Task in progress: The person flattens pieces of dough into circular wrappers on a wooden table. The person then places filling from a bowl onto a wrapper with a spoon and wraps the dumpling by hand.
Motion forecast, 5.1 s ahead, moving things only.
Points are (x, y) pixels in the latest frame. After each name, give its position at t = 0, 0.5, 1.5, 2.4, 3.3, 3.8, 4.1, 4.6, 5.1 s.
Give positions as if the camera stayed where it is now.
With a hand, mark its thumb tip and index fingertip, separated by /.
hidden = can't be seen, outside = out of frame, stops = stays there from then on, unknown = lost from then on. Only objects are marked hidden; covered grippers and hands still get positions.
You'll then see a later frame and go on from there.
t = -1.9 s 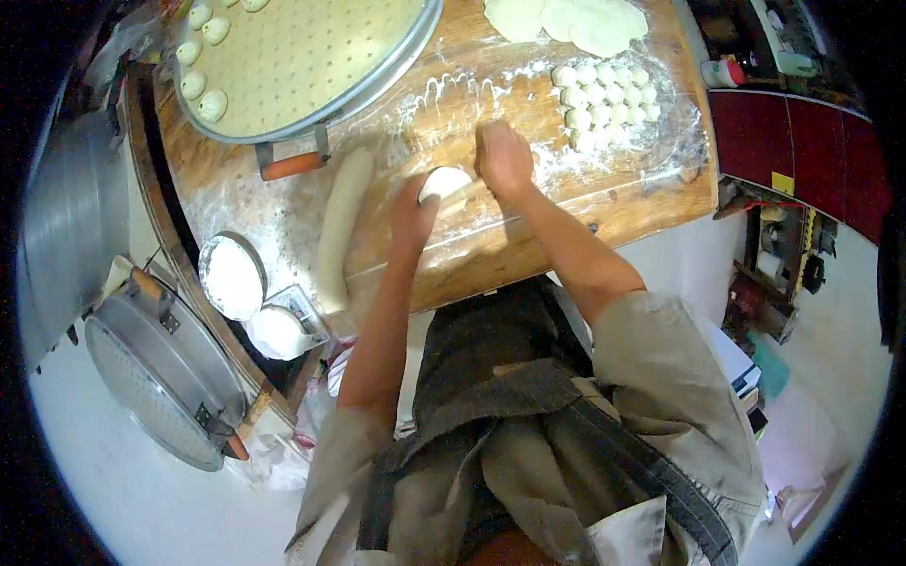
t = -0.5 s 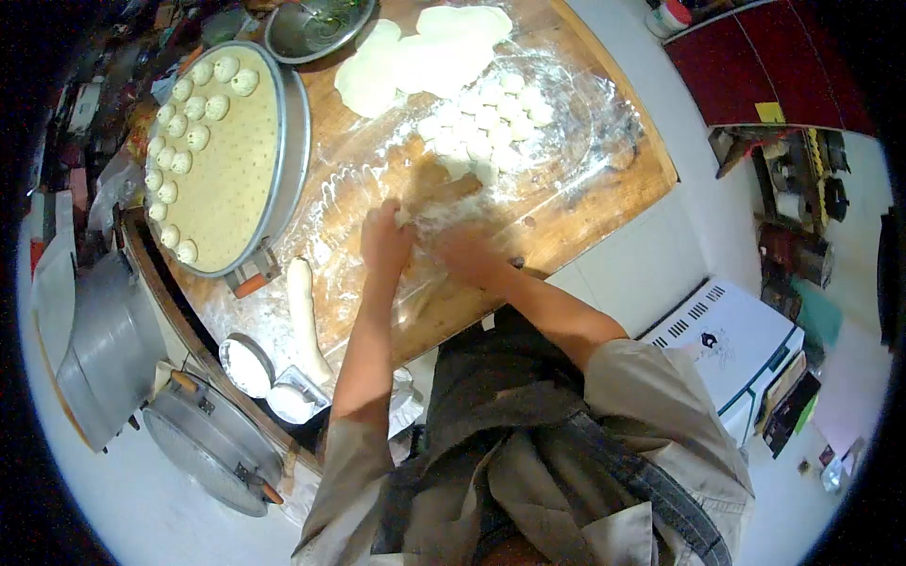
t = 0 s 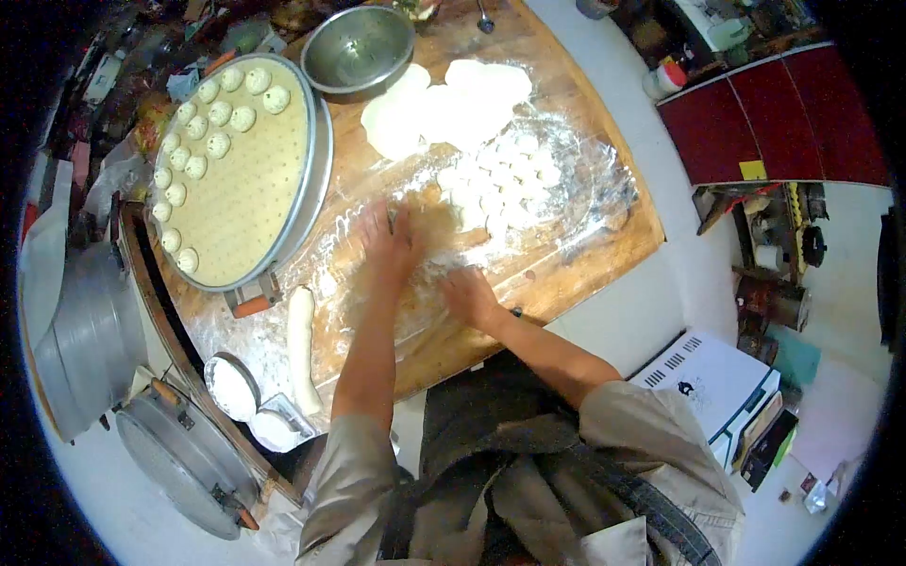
wooden rolling pin: hidden (420, 271) (433, 309) (413, 294) hidden hidden (431, 298) (410, 295) (394, 283)
small white dough piece: (410, 266) (407, 271) (407, 295) (379, 296) hidden hidden hidden hidden hidden
small white dough piece: hidden hidden hidden hidden (419, 213) (416, 263) (414, 290) (393, 301) (394, 291)
left hand: (417, 231)/(400, 200) (409, 282)/(406, 268) (392, 292)/(389, 285) (372, 304)/(371, 297) (417, 224)/(416, 203) (412, 241)/(393, 210) (414, 291)/(408, 280) (391, 303)/(387, 287) (394, 287)/(388, 280)
right hand: (448, 292)/(447, 288) (417, 255)/(419, 252) (437, 282)/(438, 277) (418, 266)/(417, 263) (434, 294)/(424, 276) (433, 287)/(428, 276) (430, 275)/(430, 271) (409, 265)/(408, 261) (392, 253)/(392, 251)

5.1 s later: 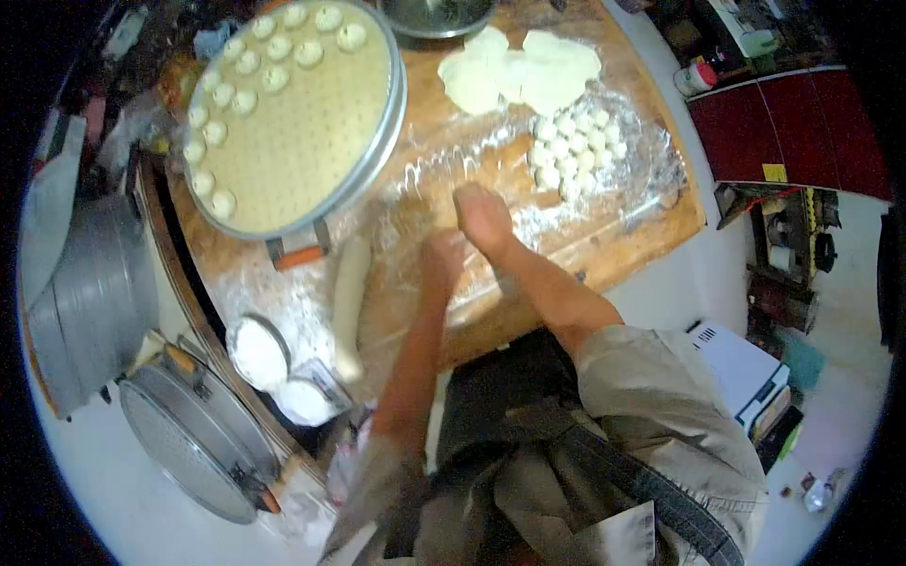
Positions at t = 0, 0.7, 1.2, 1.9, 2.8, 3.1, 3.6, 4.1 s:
wooden rolling pin: (464, 238) (469, 263) (453, 249) hidden (521, 265) (500, 235) (507, 272) (501, 267)
small white dough piece: (462, 248) (443, 262) (430, 261) hidden hidden hidden hidden hidden
small white dough piece: hidden hidden hidden (541, 156) (502, 215) (489, 235) (472, 265) (472, 259)
left hand: (462, 243)/(455, 236) (432, 269)/(427, 261) (419, 266)/(409, 255) (555, 189)/(553, 167) (488, 246)/(484, 234) (489, 240)/(483, 228) (462, 259)/(462, 252) (456, 257)/(456, 252)
right hand: (465, 207)/(465, 205) (478, 242)/(478, 239) (454, 211)/(453, 209) (498, 253)/(494, 232) (523, 239)/(524, 236) (503, 205)/(504, 206) (515, 245)/(514, 243) (510, 234)/(510, 235)

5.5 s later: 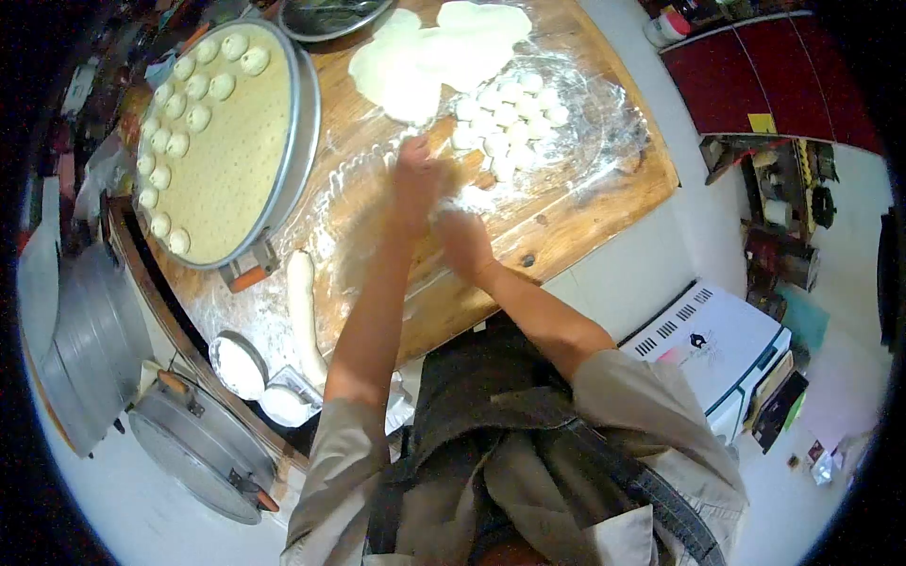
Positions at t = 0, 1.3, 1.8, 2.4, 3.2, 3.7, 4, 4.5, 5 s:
wooden rolling pin: hidden (418, 220) (414, 245) (430, 274) (425, 265) (442, 265) hidden hidden hidden
small white dough piece: hidden (413, 225) (404, 251) (393, 263) (389, 262) (404, 200) hidden hidden hidden
left hand: (438, 162)/(430, 140) (415, 229)/(411, 222) (396, 247)/(393, 242) (390, 260)/(391, 247) (362, 261)/(355, 253) (399, 207)/(399, 191) (515, 185)/(507, 157) (411, 234)/(394, 220) (405, 202)/(386, 184)
right hand: (448, 236)/(446, 235) (414, 195)/(413, 192) (412, 207)/(413, 208) (423, 225)/(422, 221) (432, 230)/(432, 229) (449, 244)/(444, 243) (436, 245)/(434, 236) (463, 246)/(454, 238) (462, 232)/(455, 225)

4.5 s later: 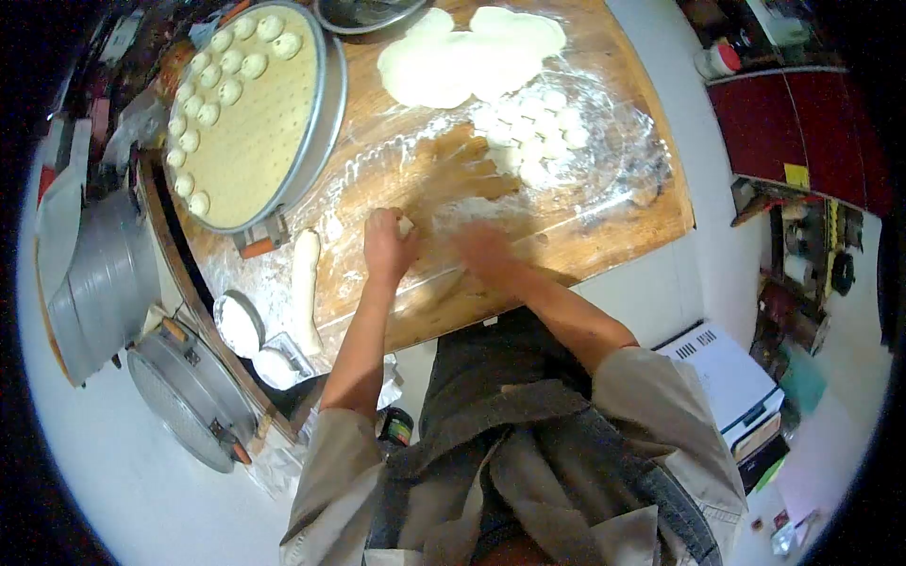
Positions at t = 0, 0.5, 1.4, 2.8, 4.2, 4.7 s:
small white dough piece: (405, 226) (412, 217) (427, 248) (436, 222) (404, 243) (408, 227)
left hand: (414, 232)/(400, 216) (414, 200)/(399, 179) (417, 240)/(413, 234) (419, 214)/(414, 196) (388, 235)/(391, 230) (403, 217)/(405, 211)
right hand: (464, 251)/(457, 241) (463, 238)/(457, 230) (438, 226)/(440, 224) (450, 238)/(451, 235) (447, 231)/(447, 228) (453, 238)/(453, 238)

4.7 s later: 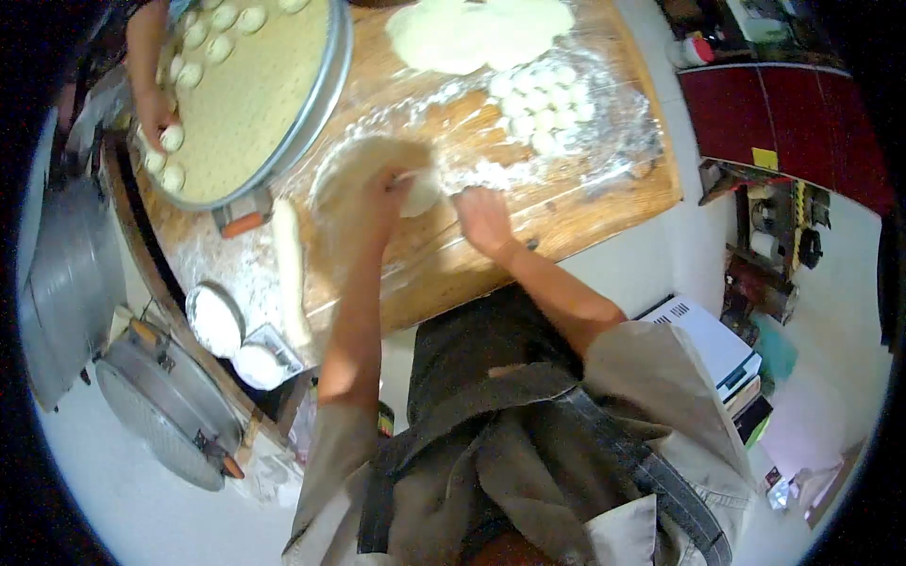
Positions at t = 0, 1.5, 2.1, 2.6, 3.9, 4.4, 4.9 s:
wooden rolling pin: (456, 232) hidden (466, 220) (452, 205) (436, 204) hidden hidden
small white dough piece: (418, 194) (434, 89) stops
small white dough piece: hidden hidden (448, 214) (434, 198) (406, 212) hidden hidden
left hand: (414, 183)/(414, 177) (440, 155)/(414, 133) (443, 219)/(436, 201) (435, 207)/(427, 197) (397, 224)/(391, 216) (466, 122)/(456, 102) (461, 170)/(454, 143)
right hand: (463, 206)/(463, 206) (485, 203)/(485, 200) (477, 192)/(474, 190) (449, 171)/(449, 169) (440, 162)/(439, 161) (467, 199)/(460, 190) (494, 201)/(484, 189)

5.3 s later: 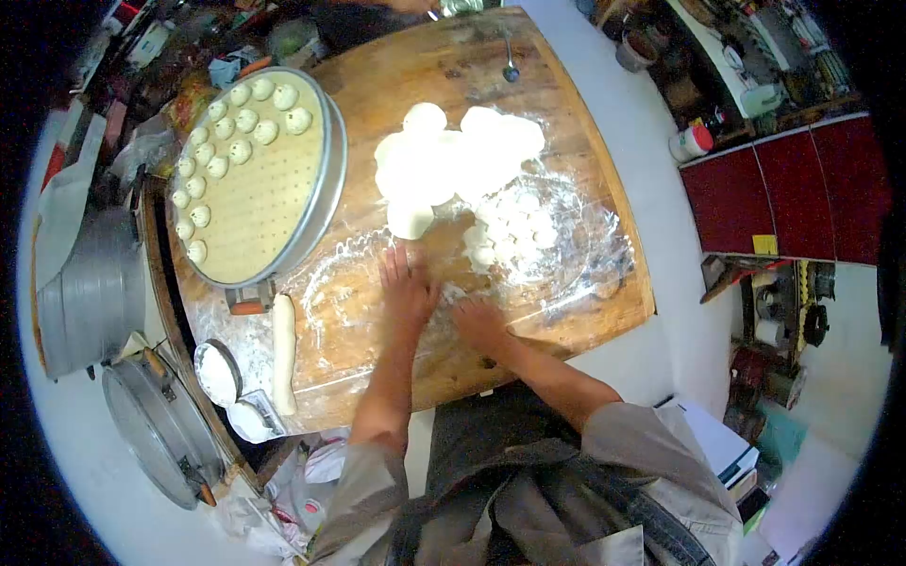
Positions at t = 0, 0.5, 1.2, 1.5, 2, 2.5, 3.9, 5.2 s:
wooden rolling pin: hidden (429, 301) (421, 309) (435, 337) (426, 325) hidden (449, 302) (432, 313)
small white dough piece: (425, 293) (424, 306) (411, 313) (415, 323) (400, 318) (402, 210) hidden hidden
small white dough piece: hidden hidden hidden hidden hidden hidden (447, 317) (424, 314)
left hand: (437, 278)/(422, 250) (427, 313)/(421, 300) (413, 314)/(412, 306) (403, 315)/(403, 308) (385, 321)/(389, 315) (439, 269)/(429, 255) (442, 302)/(441, 288) (418, 297)/(416, 291)
right hand: (458, 322)/(457, 314) (431, 280)/(430, 277) (426, 280)/(424, 275) (439, 307)/(440, 304) (432, 295)/(431, 291) (451, 323)/(450, 312) (447, 275)/(446, 271) (438, 277)/(437, 276)

